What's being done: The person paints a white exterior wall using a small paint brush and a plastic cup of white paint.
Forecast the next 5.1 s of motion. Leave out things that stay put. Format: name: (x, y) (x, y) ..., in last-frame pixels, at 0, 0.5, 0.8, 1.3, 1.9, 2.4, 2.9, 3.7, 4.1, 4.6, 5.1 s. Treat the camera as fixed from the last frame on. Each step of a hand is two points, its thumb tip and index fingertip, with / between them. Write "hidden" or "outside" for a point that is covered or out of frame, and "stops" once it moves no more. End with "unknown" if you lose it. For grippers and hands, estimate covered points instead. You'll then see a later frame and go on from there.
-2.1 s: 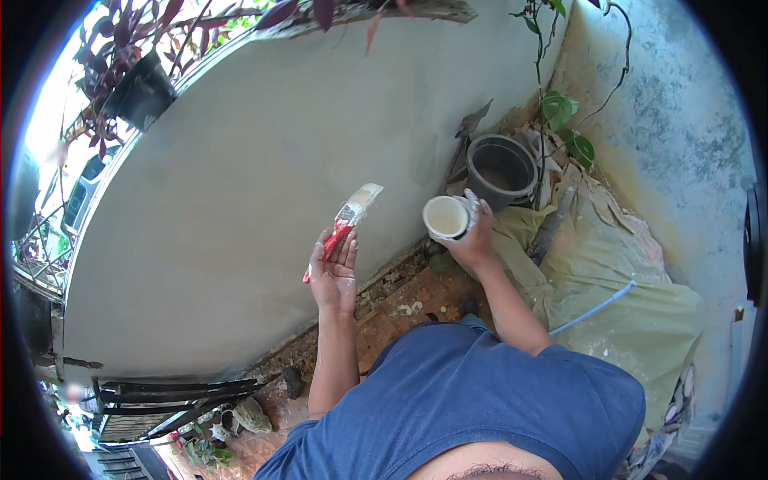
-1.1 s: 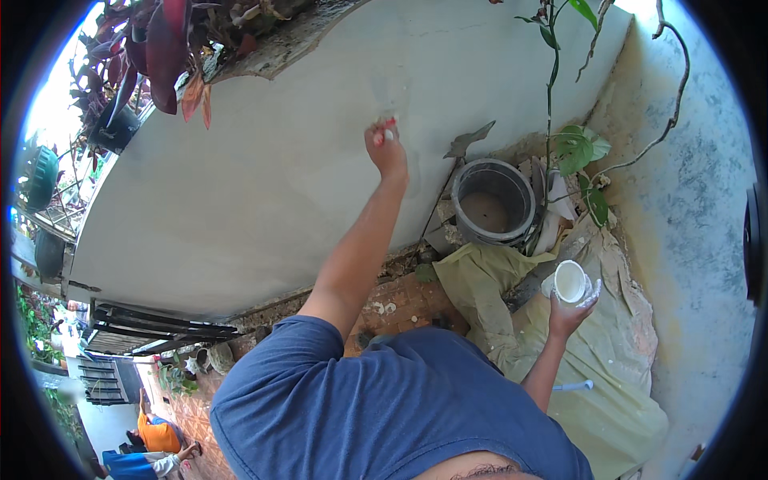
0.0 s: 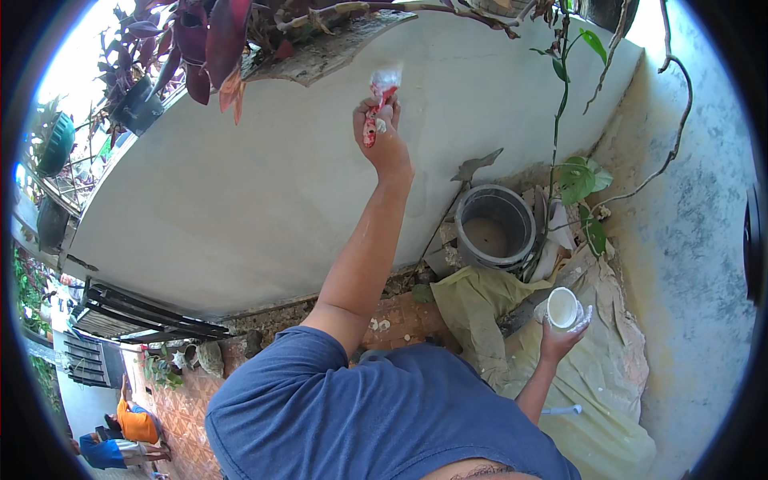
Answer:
red-handled paint brush: (382, 98) (393, 130) (369, 81) (332, 84) (282, 135) (292, 159) (266, 139) (310, 190) (245, 115) (364, 173) (406, 155)
plastic cup of white paint: (563, 308) (559, 311) (553, 315) (547, 312) (537, 304) (533, 297) (535, 297) (538, 304) (543, 301) (540, 300) (546, 315)
left hand: (386, 108)/(381, 104) (390, 129)/(390, 130) (361, 88)/(361, 86) (322, 89)/(323, 84) (270, 141)/(275, 135) (280, 164)/(283, 159) (257, 146)/(260, 139) (300, 190)/(304, 186) (238, 134)/(244, 123) (354, 169)/(353, 168) (405, 154)/(403, 155)
right hand: (545, 317)/(590, 307) (541, 320)/(586, 310) (535, 322)/(579, 314) (532, 319)/(574, 312) (520, 312)/(563, 300) (517, 306)/(560, 292) (519, 305)/(562, 292) (523, 312)/(567, 300) (526, 310)/(569, 298) (523, 308)/(567, 297) (528, 323)/(570, 313)

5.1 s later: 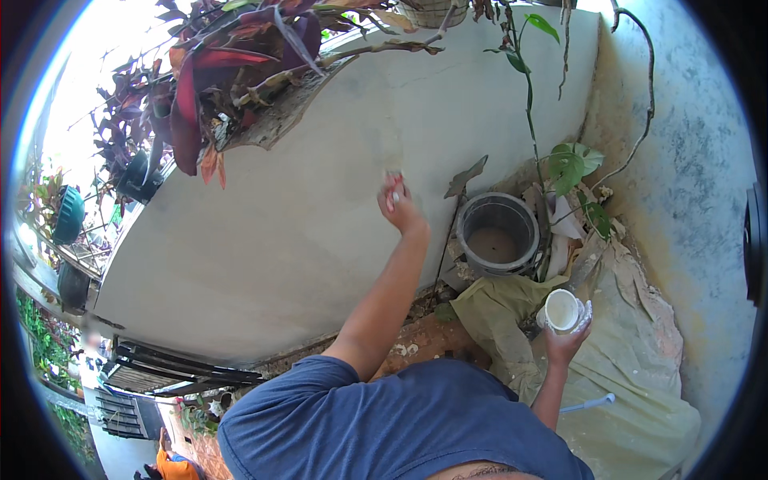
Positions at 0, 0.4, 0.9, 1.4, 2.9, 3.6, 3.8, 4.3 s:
red-handled paint brush: (394, 182) (356, 117) (391, 178) (374, 124) (362, 110) (361, 286) (315, 311) (277, 330)
plastic cup of white paint: (562, 311) (554, 293) (549, 304) (555, 309) (554, 307) (500, 283) (432, 277) (322, 300)
left hand: (393, 182)/(391, 182) (354, 133)/(348, 130) (390, 173)/(388, 173) (371, 127)/(373, 128) (359, 113)/(358, 116) (350, 292)/(350, 290) (300, 325)/(303, 316) (273, 329)/(277, 325)
right hand: (545, 322)/(586, 304) (538, 305)/(580, 284) (533, 317)/(574, 296) (541, 322)/(581, 301) (538, 321)/(579, 296) (490, 300)/(516, 262) (430, 296)/(441, 253) (330, 318)/(315, 280)

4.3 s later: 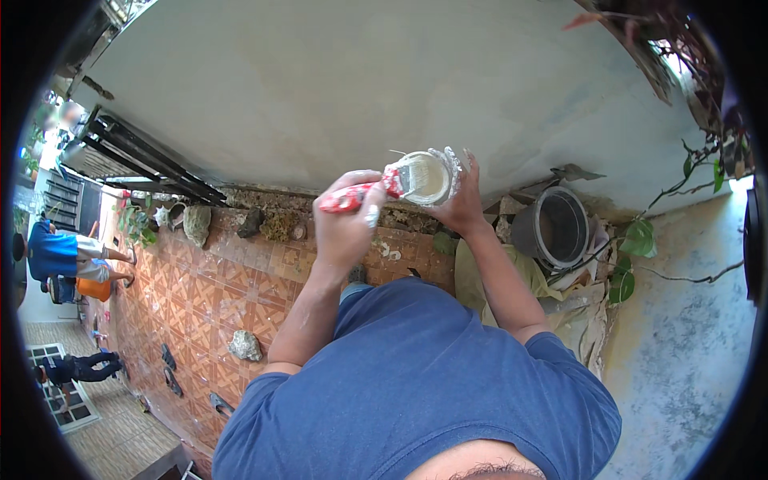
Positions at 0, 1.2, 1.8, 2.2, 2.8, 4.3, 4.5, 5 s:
red-handled paint brush: (382, 187) (362, 157) (484, 191) (556, 171) (579, 91) (575, 92) (593, 56) (583, 45)
plastic cup of white paint: (425, 179) (443, 188) (520, 216) (562, 261) (574, 297) (569, 304) stops
left hand: (378, 183)/(382, 179) (337, 153)/(353, 144) (467, 177)/(473, 179) (538, 164)/(540, 165) (577, 101)/(577, 96) (572, 95)/(567, 91) (589, 61)/(584, 54) (581, 53)/(574, 47)
right hand: (414, 200)/(437, 155) (430, 204)/(476, 170) (501, 226)/(543, 206) (546, 264)/(587, 262) (559, 300)/(596, 306) (555, 307)/(591, 313) stops

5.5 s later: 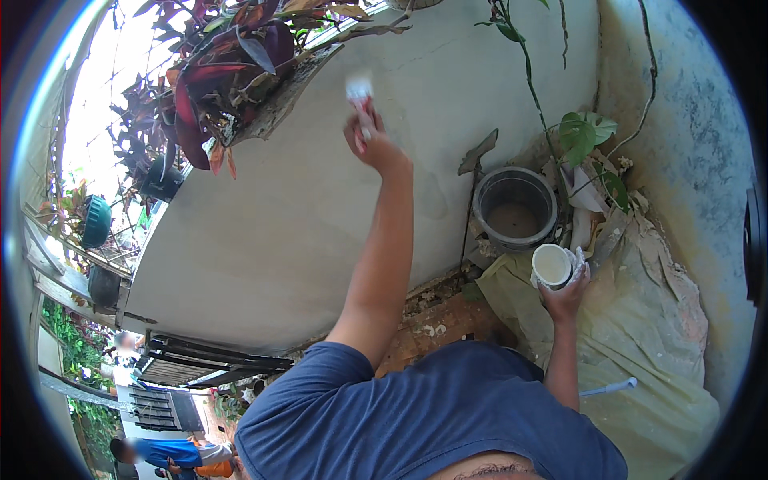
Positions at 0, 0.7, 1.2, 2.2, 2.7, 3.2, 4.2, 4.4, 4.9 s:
red-handled paint brush: (361, 106) (365, 87) (396, 138) (384, 187) (372, 149) (370, 285) (280, 330) (274, 326) (279, 347)
plastic cup of white paint: (552, 266) (562, 267) (558, 271) (553, 259) (542, 260) (471, 252) (342, 305) (335, 309) (370, 313)
left hand: (360, 112)/(359, 113) (362, 87)/(359, 85) (392, 142)/(394, 142) (380, 184)/(380, 184) (374, 151)/(374, 154) (363, 290)/(363, 289) (272, 342)/(276, 336) (263, 335)/(269, 330) (269, 357)/(275, 353)
right hand: (542, 282)/(579, 251) (550, 283)/(587, 252) (545, 285)/(585, 256) (542, 278)/(576, 241) (535, 277)/(562, 234) (473, 271)/(481, 222) (347, 319)/(340, 280) (340, 325)/(332, 287) (372, 328)/(370, 291)

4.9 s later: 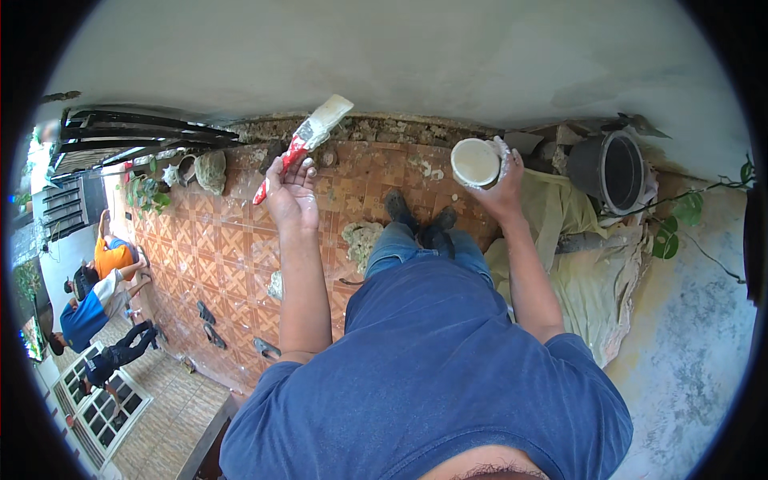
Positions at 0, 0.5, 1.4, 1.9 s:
red-handled paint brush: (300, 144) (310, 167) (298, 86) (358, 83)
plastic cup of white paint: (476, 163) (507, 173) (497, 168) (451, 152)
left hand: (276, 158)/(286, 152) (284, 185)/(295, 179) (271, 93)/(285, 91) (342, 79)/(349, 83)
right hand: (465, 180)/(496, 140) (496, 188)/(526, 154) (477, 179)/(516, 158) (439, 164)/(466, 143)

